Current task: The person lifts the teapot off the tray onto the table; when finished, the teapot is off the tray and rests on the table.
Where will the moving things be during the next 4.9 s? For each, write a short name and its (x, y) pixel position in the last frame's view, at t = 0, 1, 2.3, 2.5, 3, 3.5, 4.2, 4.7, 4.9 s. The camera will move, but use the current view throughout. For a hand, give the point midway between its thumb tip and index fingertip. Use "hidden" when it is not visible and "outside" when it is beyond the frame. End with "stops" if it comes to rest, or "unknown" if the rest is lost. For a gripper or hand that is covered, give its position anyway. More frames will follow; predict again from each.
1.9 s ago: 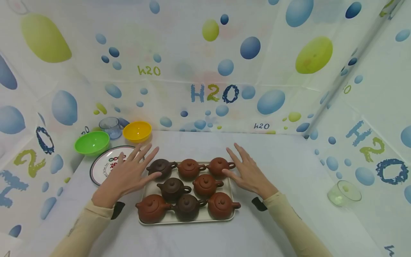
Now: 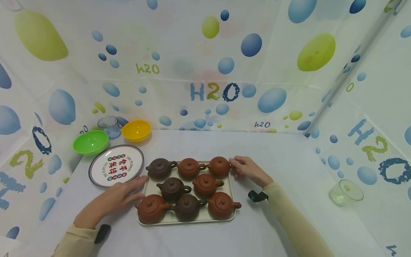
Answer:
small reddish-brown clay teapot: (219, 166) (227, 157) (244, 134) stops
right hand: (225, 165) (234, 161) (244, 139) (243, 140) (242, 141) (246, 145) (229, 163) (215, 182) (213, 185)

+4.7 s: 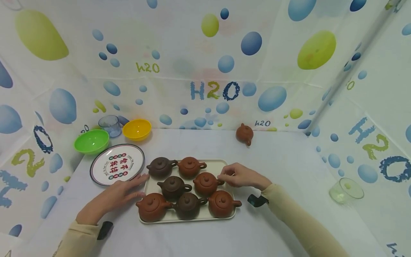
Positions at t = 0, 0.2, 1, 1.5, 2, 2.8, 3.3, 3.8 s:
small reddish-brown clay teapot: (205, 183) (205, 183) (209, 181) (221, 177) (237, 176) (263, 155) (264, 140) (262, 135)
right hand: (215, 180) (214, 183) (217, 184) (230, 183) (245, 183) (265, 163) (264, 146) (261, 139)

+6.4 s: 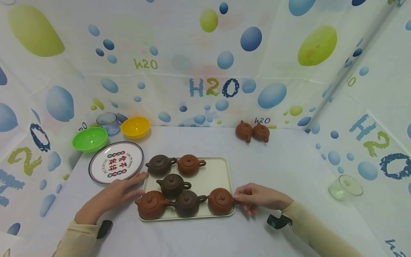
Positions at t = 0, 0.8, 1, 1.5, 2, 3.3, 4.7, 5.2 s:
round reddish-brown clay teapot: (221, 201) (221, 201) (225, 199) (239, 186) (255, 174) (281, 148) (278, 134) (278, 134)
right hand: (231, 202) (234, 205) (237, 203) (250, 194) (263, 185) (280, 152) (278, 139) (267, 146)

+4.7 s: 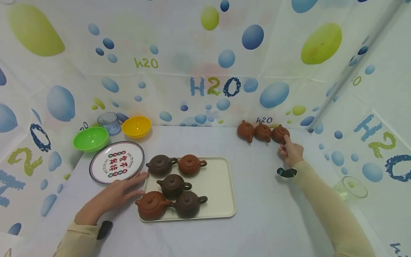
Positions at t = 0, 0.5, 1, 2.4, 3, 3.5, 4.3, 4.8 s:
round dark brown clay teapot: (187, 203) (187, 203) (187, 203) (187, 203) (196, 199) (217, 188) (260, 162) (290, 153)
right hand: (280, 139) (269, 146) (249, 151) (197, 205) (208, 202) (227, 192) (266, 169) (291, 159)

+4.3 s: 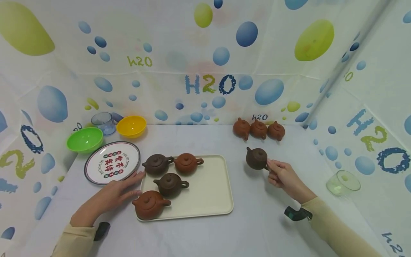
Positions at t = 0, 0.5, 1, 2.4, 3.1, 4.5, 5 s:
round dark brown clay teapot: (256, 158) (286, 150) (296, 141) (295, 137) stops
squat reddish-brown clay teapot: (186, 163) (186, 163) (186, 163) (186, 163) (186, 163) (191, 159) (207, 146)
right hand: (262, 166) (287, 155) (296, 145) (270, 143) (220, 148) (198, 165) (212, 152)

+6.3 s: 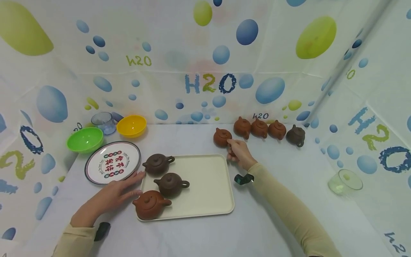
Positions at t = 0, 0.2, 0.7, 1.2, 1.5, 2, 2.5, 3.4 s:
dark brown clay teapot: (170, 184) (170, 184) (170, 184) (170, 184) (170, 184) (170, 183) (181, 178) (223, 164)
right hand: (223, 143) (225, 143) (219, 148) (187, 172) (178, 184) (179, 187) (190, 183) (229, 172)

